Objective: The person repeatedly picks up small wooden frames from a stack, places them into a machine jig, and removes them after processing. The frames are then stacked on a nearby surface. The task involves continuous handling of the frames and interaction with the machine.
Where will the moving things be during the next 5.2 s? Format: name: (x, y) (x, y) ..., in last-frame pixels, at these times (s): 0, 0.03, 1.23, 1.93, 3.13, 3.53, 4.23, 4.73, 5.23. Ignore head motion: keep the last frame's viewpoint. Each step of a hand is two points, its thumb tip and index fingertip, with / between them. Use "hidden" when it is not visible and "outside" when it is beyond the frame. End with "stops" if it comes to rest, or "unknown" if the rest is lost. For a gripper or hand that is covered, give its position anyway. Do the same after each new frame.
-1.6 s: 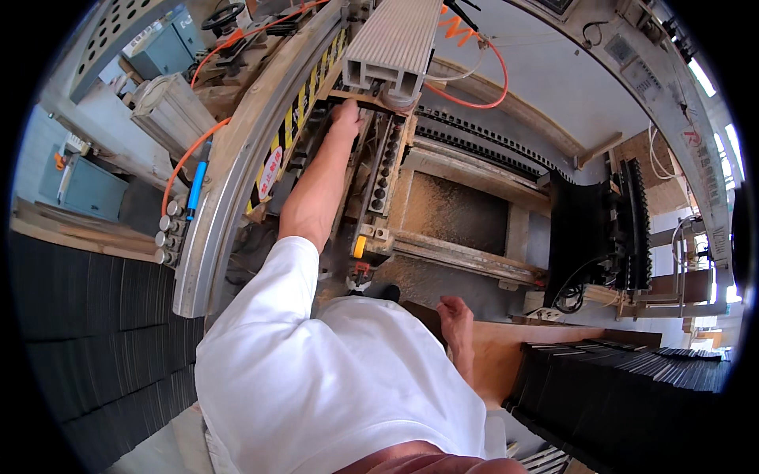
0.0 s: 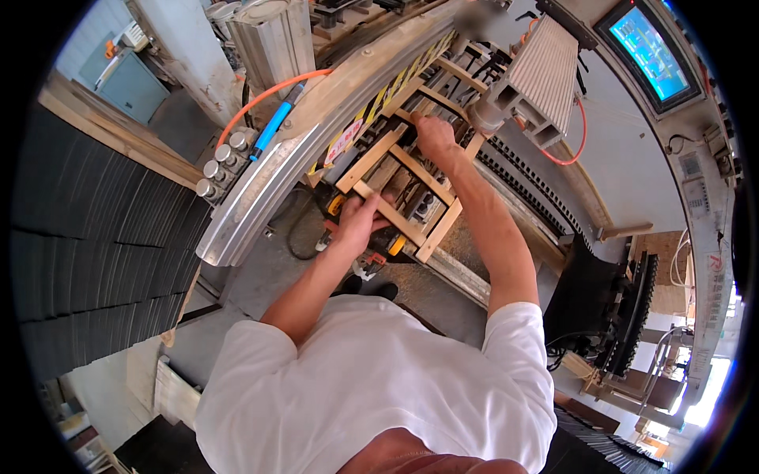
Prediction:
small wooden frame: (403, 187) (398, 194) (437, 117) (443, 95) hidden (458, 95) (459, 93) (456, 93) (465, 95)
left hand: (375, 192)/(383, 193) (370, 202)/(378, 202) (400, 133)/(405, 146) (348, 248)/(353, 249) (349, 234)/(353, 236) (404, 116)/(409, 129) (417, 96)/(420, 104) (422, 95)/(424, 104) (418, 100)/(418, 114)
right hand: (423, 133)/(415, 119) (423, 133)/(415, 120) (433, 142)/(430, 130) (434, 118)/(433, 105) (428, 146)/(425, 133) (494, 162)/(500, 146) (493, 118)/(491, 110) (503, 124)/(502, 119) (451, 149)/(451, 137)

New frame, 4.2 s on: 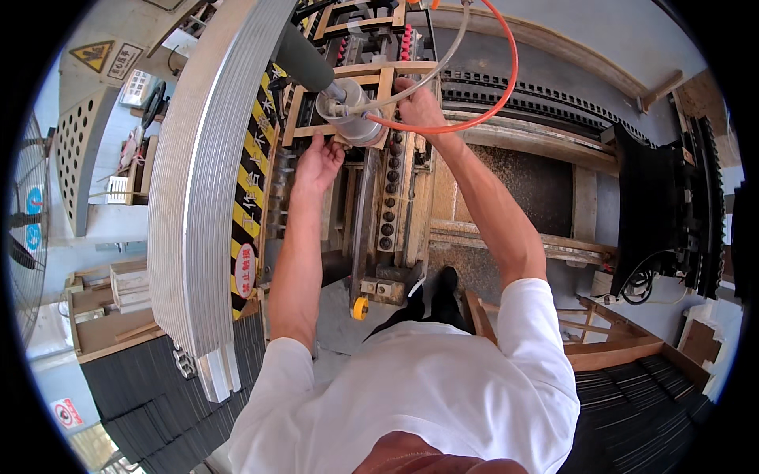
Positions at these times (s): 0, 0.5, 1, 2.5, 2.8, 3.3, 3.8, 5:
small wooden frame: (342, 103) (339, 105) (328, 119) (343, 99) (345, 99) (344, 98) hidden (320, 93)
left hand: (316, 132)/(327, 135) (320, 127)/(329, 133) (305, 149)/(325, 154) (347, 334)/(351, 336) (343, 336)/(346, 337) (353, 326)/(357, 327) (355, 339)/(360, 339) (349, 370)/(354, 371)
right hand: (402, 93)/(397, 84) (424, 87)/(422, 80) (361, 182)/(350, 171) (306, 142)/(307, 136) (302, 148)/(298, 143) (306, 145)/(301, 142) (306, 142)/(299, 136) (333, 106)/(323, 99)

